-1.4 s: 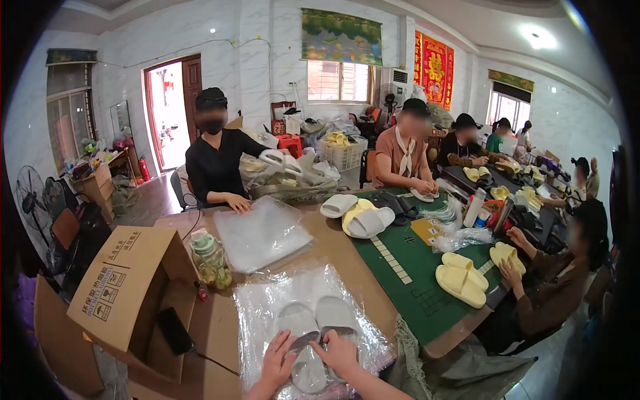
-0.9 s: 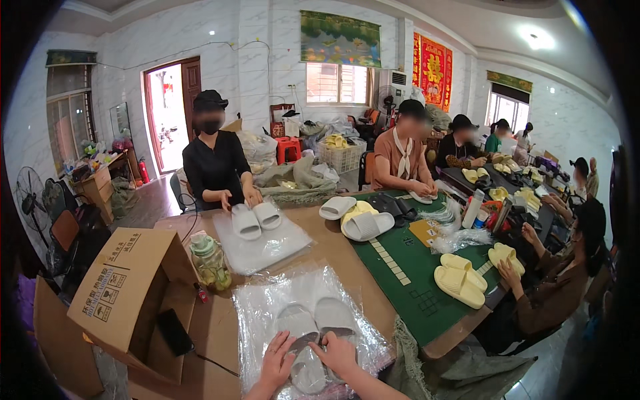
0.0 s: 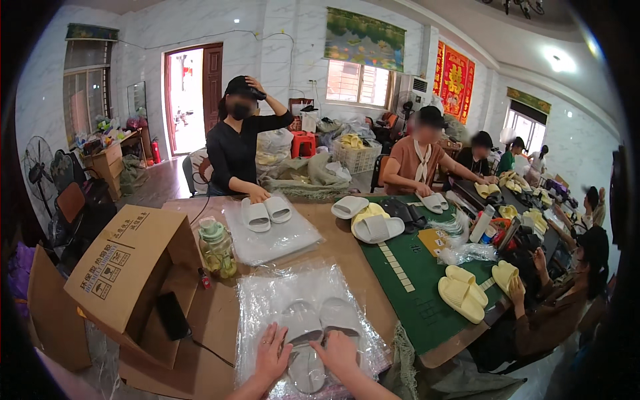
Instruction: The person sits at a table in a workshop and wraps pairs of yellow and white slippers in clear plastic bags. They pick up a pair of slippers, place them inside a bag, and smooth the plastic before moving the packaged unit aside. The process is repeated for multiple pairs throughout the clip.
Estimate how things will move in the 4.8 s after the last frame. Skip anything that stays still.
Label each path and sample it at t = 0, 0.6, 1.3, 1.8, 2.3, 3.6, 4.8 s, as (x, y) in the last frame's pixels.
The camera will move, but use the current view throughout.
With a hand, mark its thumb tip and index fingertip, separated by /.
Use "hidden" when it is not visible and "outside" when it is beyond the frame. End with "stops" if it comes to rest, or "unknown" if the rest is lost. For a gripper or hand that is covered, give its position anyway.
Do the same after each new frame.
pair of white slippers in a clear plastic bag: (318, 335) (316, 335) (318, 334) (329, 347) (334, 350) hidden hidden
pair of yellow slippers: (463, 293) (463, 293) (463, 293) (463, 293) (463, 293) (427, 306) (337, 338)
left hand: (291, 346)/(285, 331) (289, 347)/(285, 330) (289, 347)/(285, 330) (282, 345)/(274, 328) (285, 347)/(286, 338) (291, 349)/(288, 340) (298, 353)/(296, 340)
right hand: (312, 343)/(330, 337) (313, 342)/(328, 339) (314, 341)/(326, 339) (332, 349)/(342, 349) (336, 353)/(346, 353) (423, 311)/(427, 303) (337, 342)/(341, 334)

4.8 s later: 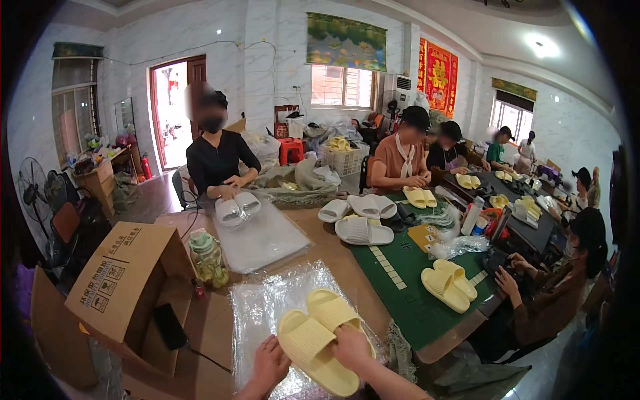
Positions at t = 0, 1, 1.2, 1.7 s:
pair of yellow slippers: (322, 338) (396, 352) (386, 355) (371, 368)
left hand: (294, 356)/(291, 343) (321, 390)/(315, 356) (319, 376)/(315, 357) (324, 379)/(324, 361)
right hand: (330, 343)/(334, 335) (394, 360)/(396, 352) (397, 362)/(398, 353) (396, 369)/(399, 357)

